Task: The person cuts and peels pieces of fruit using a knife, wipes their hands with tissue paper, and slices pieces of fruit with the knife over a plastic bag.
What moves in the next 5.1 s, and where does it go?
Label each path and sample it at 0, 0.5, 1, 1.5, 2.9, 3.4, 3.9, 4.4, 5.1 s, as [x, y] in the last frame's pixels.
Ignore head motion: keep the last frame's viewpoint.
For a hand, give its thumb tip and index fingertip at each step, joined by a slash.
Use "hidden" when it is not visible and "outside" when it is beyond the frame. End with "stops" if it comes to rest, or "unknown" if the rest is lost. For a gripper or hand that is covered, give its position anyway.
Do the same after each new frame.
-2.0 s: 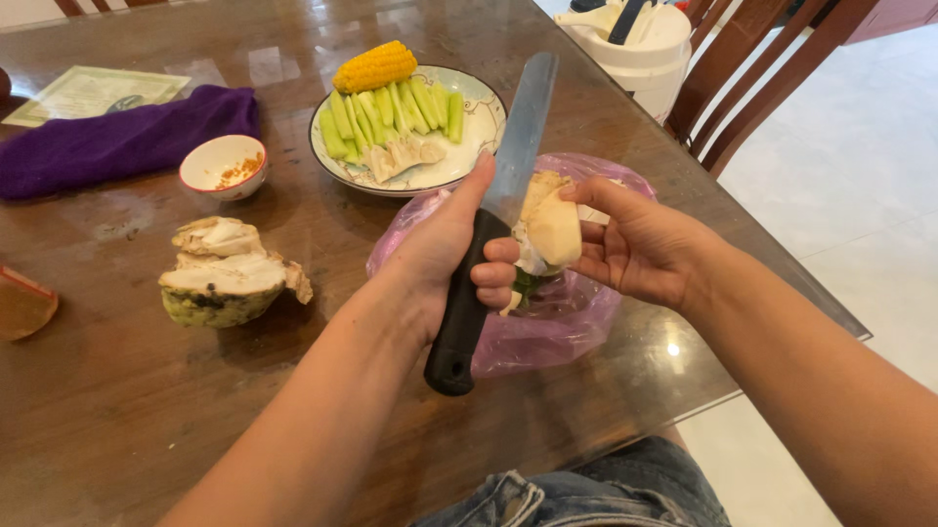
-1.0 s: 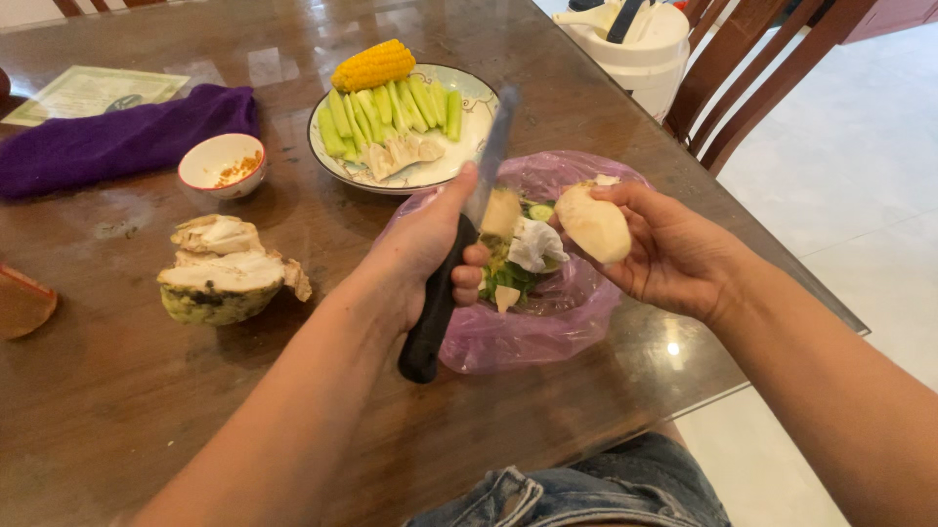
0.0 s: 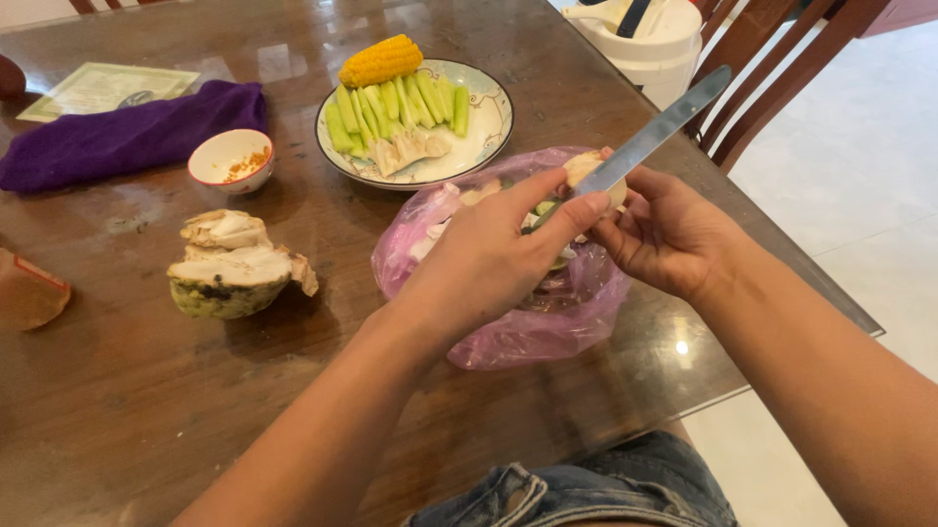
black-handled knife: [583, 193] [572, 187] [577, 179] [573, 182] [553, 197] [537, 213] [493, 214] [502, 228] [506, 230]
pale fruit wedge: [596, 180] [598, 175] [609, 172] [607, 181] [582, 208] [584, 213] [607, 205] [599, 213] [588, 208]
left hand: [593, 208]/[579, 188] [589, 199]/[554, 173] [581, 198]/[559, 159] [576, 196]/[558, 163] [568, 181]/[557, 198] [557, 174]/[553, 235] [501, 151]/[498, 201] [527, 203]/[529, 195] [532, 190]/[516, 248]
right hand: [616, 160]/[594, 168] [613, 159]/[576, 178] [622, 155]/[578, 180] [613, 161]/[568, 182] [597, 175]/[568, 194] [595, 176]/[567, 197] [610, 168]/[572, 194] [612, 179]/[574, 205] [607, 177]/[567, 189]

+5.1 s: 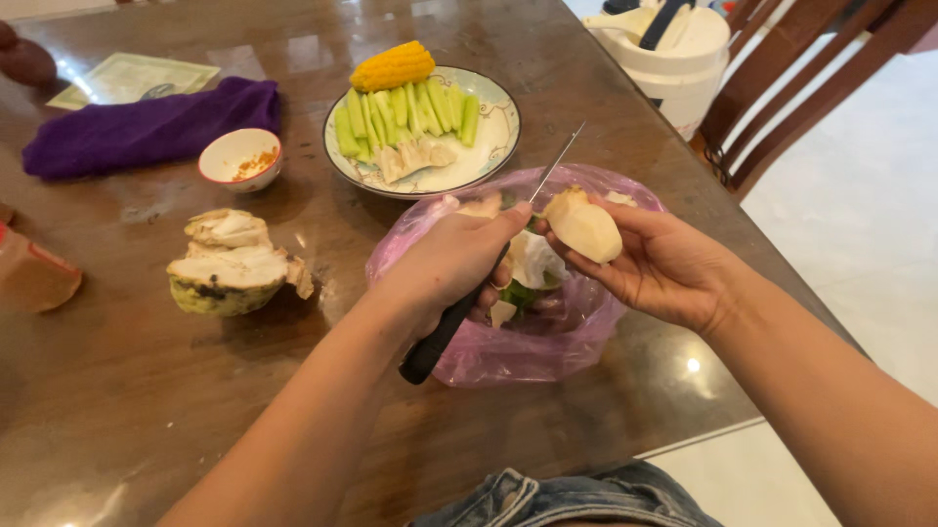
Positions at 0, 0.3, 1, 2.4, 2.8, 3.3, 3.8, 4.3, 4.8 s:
black-handled knife: [498, 246] [552, 217] [545, 229] [479, 209] [581, 199] [586, 211] [552, 213] [593, 203] [596, 193]
pale fruit wedge: [583, 227] [594, 211] [566, 218] [577, 216] [580, 207] [571, 212] [566, 214] [577, 198] [573, 202]
left hand: [524, 208]/[509, 264] [566, 186]/[574, 224] [553, 201]/[562, 227] [510, 174]/[489, 224] [605, 191]/[590, 181] [609, 203]/[583, 218] [562, 198]/[569, 235] [611, 206]/[586, 234] [622, 199]/[580, 208]
right hand: [603, 197]/[563, 206] [612, 189]/[572, 199] [591, 194]/[552, 197] [590, 194]/[549, 205] [593, 182]/[563, 188] [576, 181]/[550, 191] [579, 189]/[550, 198] [602, 182]/[566, 181] [602, 185]/[576, 189]

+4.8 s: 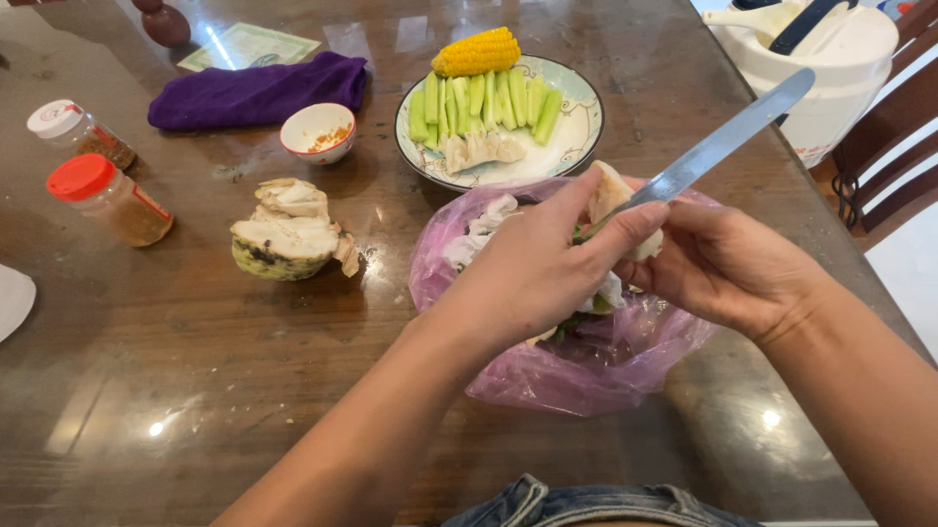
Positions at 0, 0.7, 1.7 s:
black-handled knife: [635, 205] [637, 202] [632, 183]
pale fruit wedge: [624, 211] [642, 196] [646, 200]
left hand: [658, 215]/[619, 220] [660, 210]/[623, 204] [648, 208]/[602, 198]

